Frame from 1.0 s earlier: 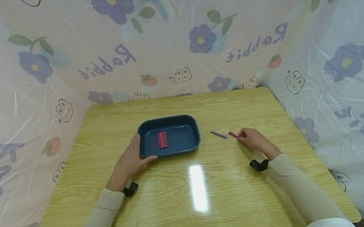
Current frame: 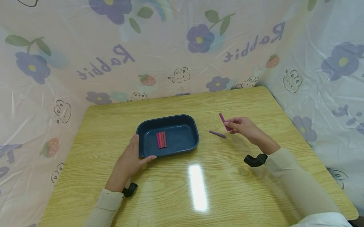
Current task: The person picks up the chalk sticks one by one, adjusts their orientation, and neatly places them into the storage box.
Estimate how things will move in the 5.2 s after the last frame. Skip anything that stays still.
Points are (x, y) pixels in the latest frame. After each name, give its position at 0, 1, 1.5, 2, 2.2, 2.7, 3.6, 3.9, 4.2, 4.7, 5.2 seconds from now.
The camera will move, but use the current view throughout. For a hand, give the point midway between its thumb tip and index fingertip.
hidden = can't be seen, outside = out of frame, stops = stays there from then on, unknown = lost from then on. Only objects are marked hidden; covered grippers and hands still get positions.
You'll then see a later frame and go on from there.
magenta chalk stick: (225, 122) (194, 125) (179, 129) (171, 133) (169, 135) (167, 137) stops
right hand: (228, 124) (196, 128) (181, 132) (172, 136) (171, 138) (168, 141) (169, 142) (169, 141) (172, 136) (187, 125) (208, 123)

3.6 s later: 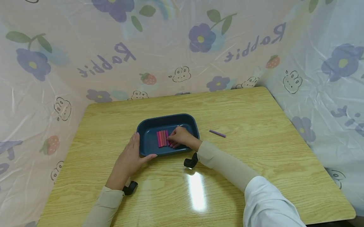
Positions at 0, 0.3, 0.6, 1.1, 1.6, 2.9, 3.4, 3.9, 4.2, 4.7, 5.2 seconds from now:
light purple chalk stick: (217, 134) (217, 134) (217, 134) (217, 134) (217, 134) (217, 133) (215, 124) (202, 117) (191, 118) (178, 126) (174, 131)
right hand: (169, 141) (169, 140) (172, 135) (188, 124) (208, 122) (219, 135) (217, 126) (204, 118) (192, 121) (180, 129) (175, 134)

